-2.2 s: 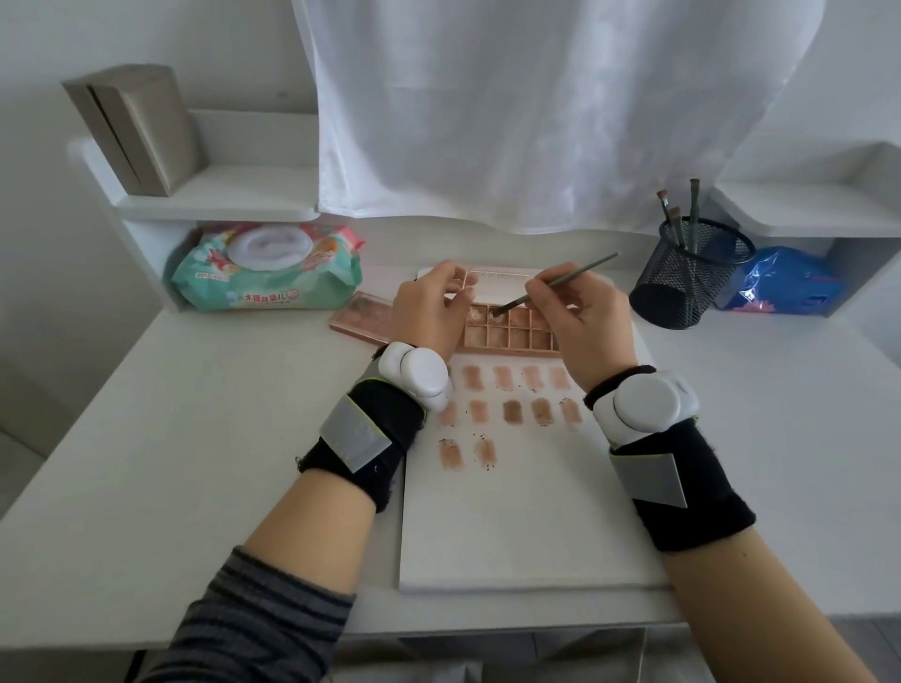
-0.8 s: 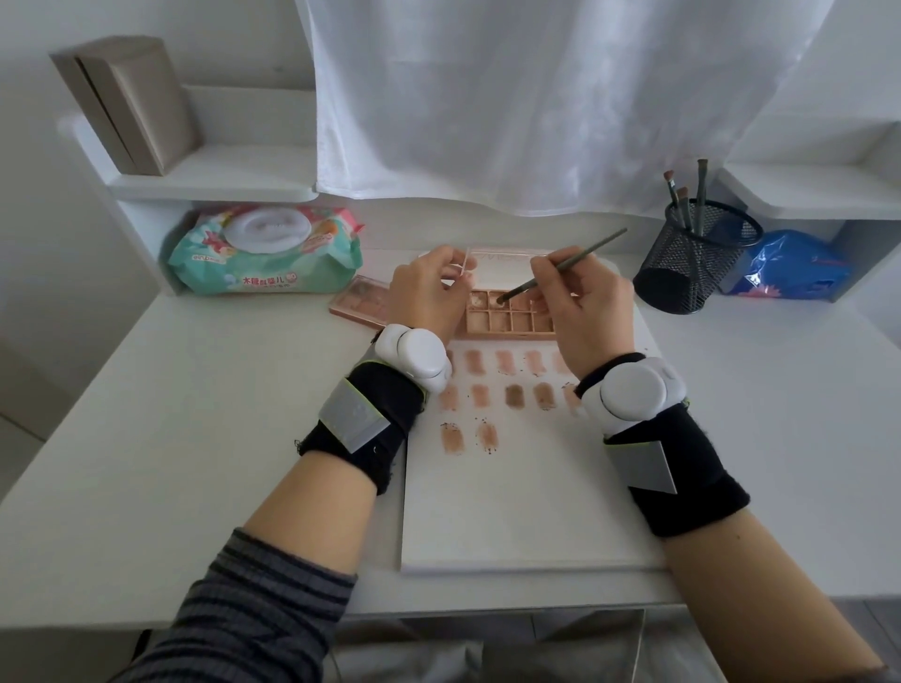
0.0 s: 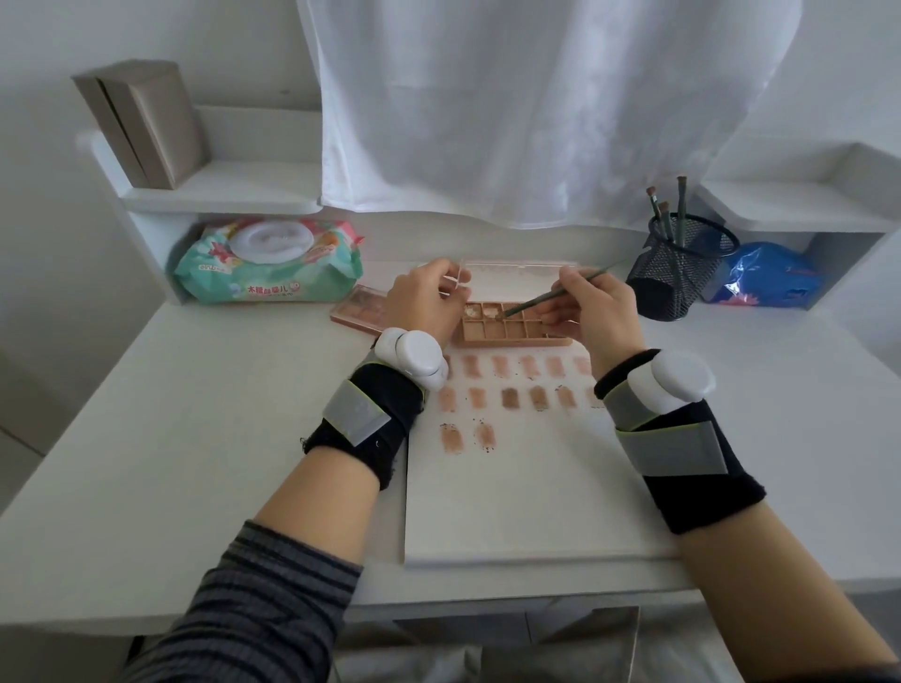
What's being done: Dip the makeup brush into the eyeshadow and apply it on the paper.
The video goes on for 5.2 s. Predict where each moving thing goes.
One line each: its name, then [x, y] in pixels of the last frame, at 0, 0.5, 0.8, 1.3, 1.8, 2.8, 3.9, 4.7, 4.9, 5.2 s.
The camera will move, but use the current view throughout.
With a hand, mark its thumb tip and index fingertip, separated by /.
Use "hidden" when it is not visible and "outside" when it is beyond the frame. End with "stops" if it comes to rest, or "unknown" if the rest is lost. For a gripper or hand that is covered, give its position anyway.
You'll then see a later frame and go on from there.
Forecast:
green-handled makeup brush: [555, 293] [582, 350] [567, 370] [551, 384] [563, 372] [568, 372] [567, 368] [575, 359] stops
right hand: [562, 266]/[553, 287] [560, 340]/[552, 364] [545, 361]/[541, 383] [530, 382]/[529, 405] [541, 364]/[544, 395] [545, 362]/[542, 390] [549, 362]/[547, 392] [550, 353]/[545, 374] [542, 359]/[540, 381] [543, 356]/[541, 372]

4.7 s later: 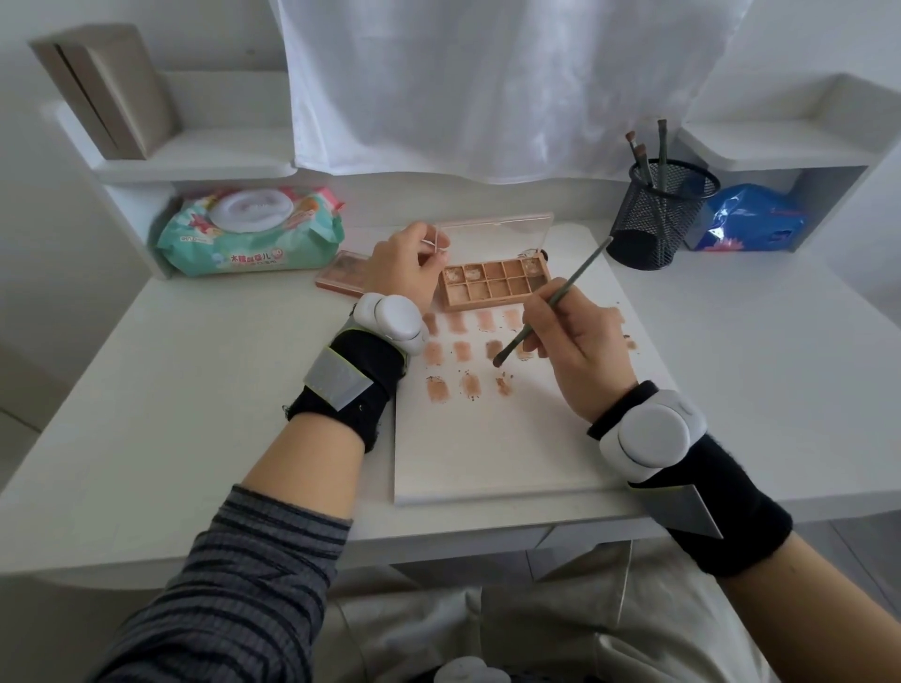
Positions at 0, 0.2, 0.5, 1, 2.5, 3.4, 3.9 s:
green-handled makeup brush: [552, 301] [542, 306] [546, 303] [560, 297] [526, 323] [555, 311] [543, 316]
right hand: [527, 298]/[523, 318] [520, 304]/[519, 326] [520, 302]/[519, 316] [534, 292]/[533, 309] [505, 322]/[513, 345] [532, 306]/[525, 330] [521, 313]/[517, 335]

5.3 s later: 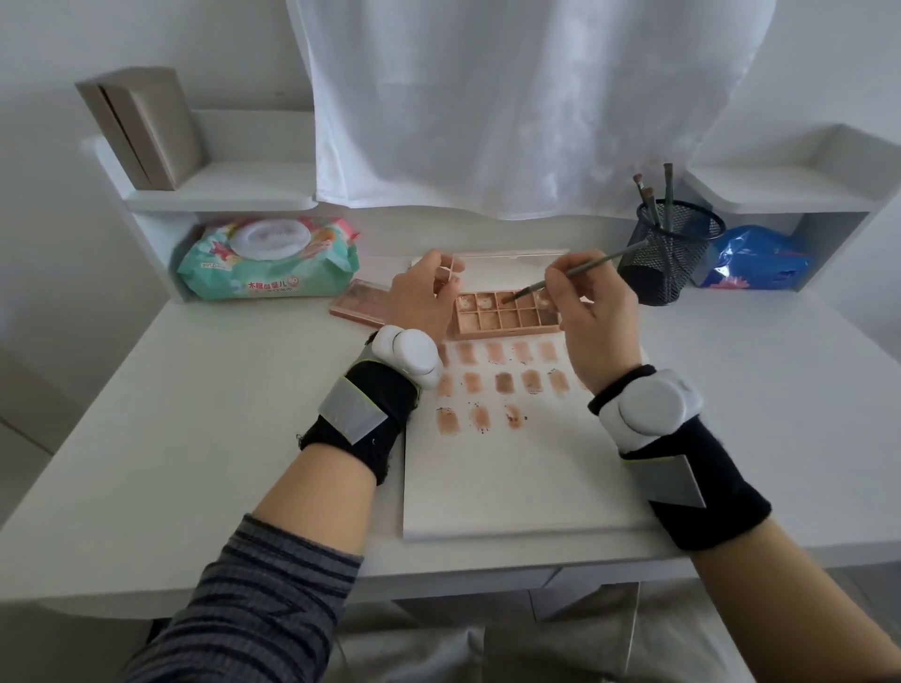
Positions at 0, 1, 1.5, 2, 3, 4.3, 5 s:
green-handled makeup brush: [577, 269] [524, 299] [525, 298] [530, 295] [608, 327] [600, 352] [602, 349]
right hand: [550, 269]/[549, 272] [511, 297]/[496, 301] [515, 294]/[498, 303] [519, 289]/[506, 304] [594, 315]/[583, 338] [587, 338]/[580, 368] [589, 337]/[581, 365]

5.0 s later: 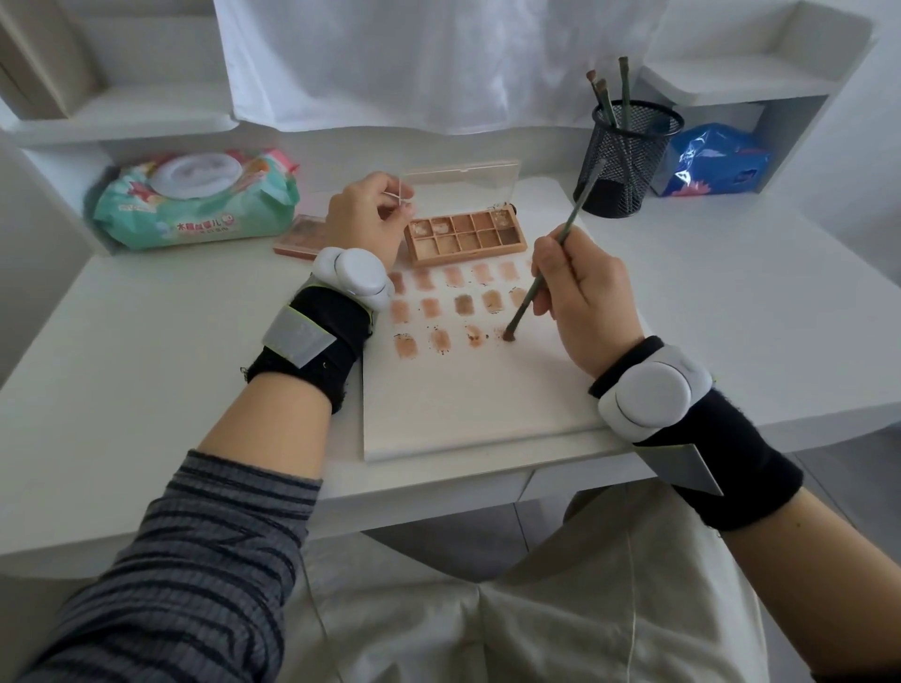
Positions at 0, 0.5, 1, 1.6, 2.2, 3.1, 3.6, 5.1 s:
green-handled makeup brush: [556, 249] [558, 245] [553, 251] [554, 255] [550, 257] [556, 250] [558, 251] [577, 227]
right hand: [542, 237]/[537, 270] [544, 236]/[539, 267] [537, 244]/[534, 277] [538, 245]/[534, 278] [535, 247]/[531, 281] [541, 242]/[537, 273] [541, 241]/[538, 274] [552, 220]/[542, 246]

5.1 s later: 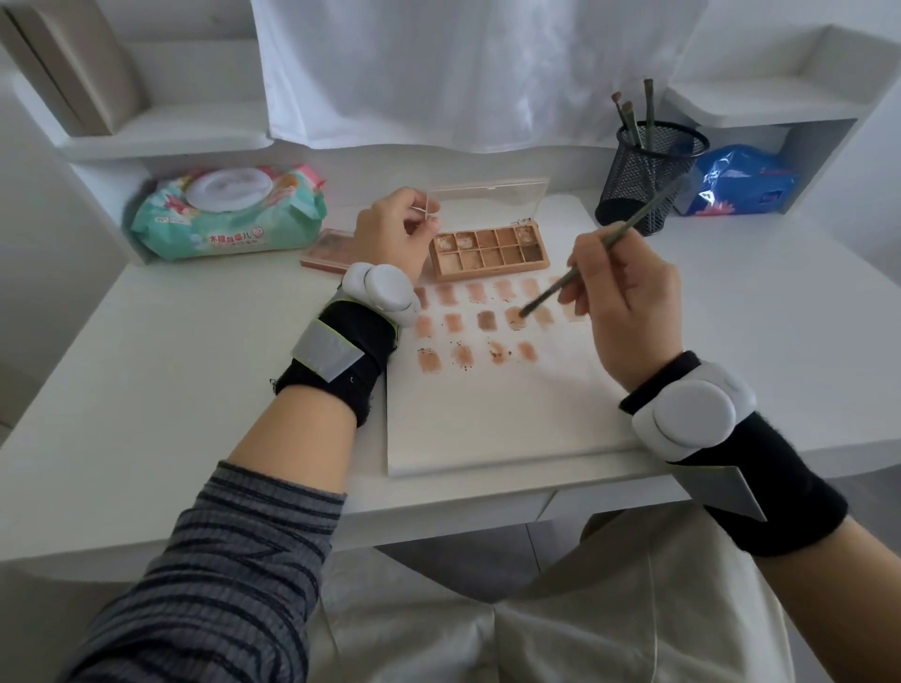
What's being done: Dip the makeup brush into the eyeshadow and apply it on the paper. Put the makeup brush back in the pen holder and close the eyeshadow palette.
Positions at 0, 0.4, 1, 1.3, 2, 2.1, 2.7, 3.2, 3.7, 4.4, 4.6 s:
green-handled makeup brush: [605, 245] [500, 220] [499, 232] [558, 201] [571, 279] [569, 282] [579, 276] [576, 286] [581, 284] [555, 230] [542, 243]
left hand: [431, 219]/[435, 213] [432, 212]/[438, 203] [433, 214]/[439, 203] [430, 220]/[433, 211] [432, 218]/[431, 211] [433, 219]/[432, 211] [431, 219]/[433, 212] [434, 227]/[438, 213] [435, 231]/[438, 205] [443, 247]/[468, 245] [467, 251]/[467, 240]
right hand: [580, 238]/[569, 263] [481, 213]/[469, 219] [485, 229]/[471, 236] [548, 179]/[538, 206] [554, 264]/[549, 295] [550, 270]/[556, 305] [552, 265]/[559, 297] [550, 271]/[557, 314] [555, 267]/[558, 313] [537, 239]/[518, 226] [527, 246]/[506, 243]

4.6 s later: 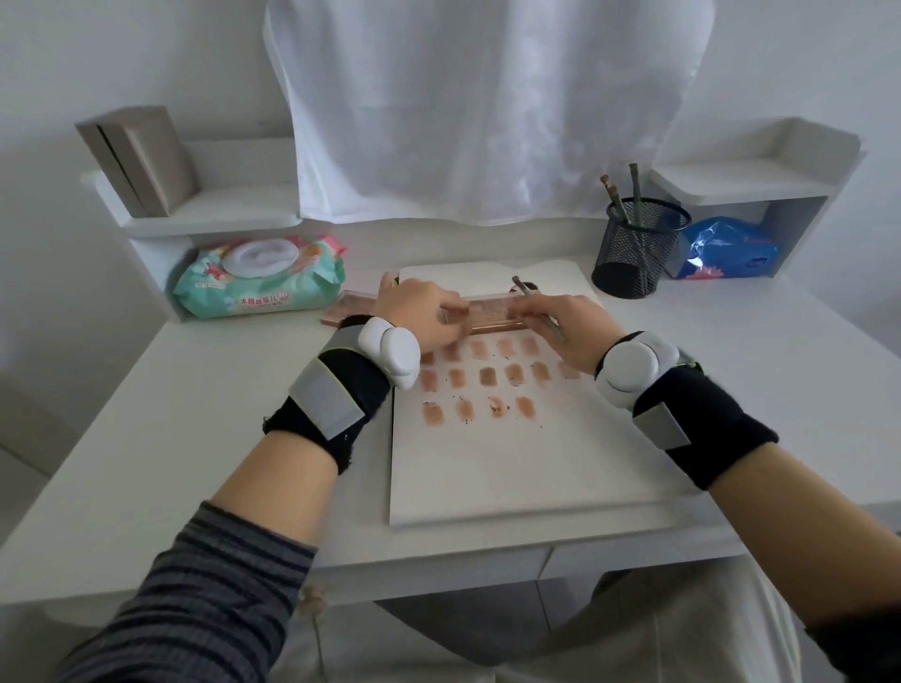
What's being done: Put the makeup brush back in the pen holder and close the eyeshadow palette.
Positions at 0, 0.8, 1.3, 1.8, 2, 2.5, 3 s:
green-handled makeup brush: [539, 308] [613, 177] [671, 164] [658, 186] [649, 194] [635, 212] [635, 204]
peach eyeshadow palette with clear lid: [493, 314] [516, 320] stops
bunch of green makeup brushes: [625, 221] [625, 221] [625, 221] [634, 203] [630, 202] [619, 210] [619, 201]
left hand: [470, 315]/[472, 304] [585, 172]/[593, 189] [651, 236]/[634, 224] [639, 211]/[637, 199] [626, 209]/[630, 199] [615, 201]/[612, 199] [616, 201]/[619, 180]
right hand: [526, 311]/[507, 307] [580, 252]/[599, 143] [663, 182]/[642, 189] [654, 196]/[658, 188] [628, 208]/[646, 203] [619, 218]/[614, 191] [621, 200]/[617, 196]

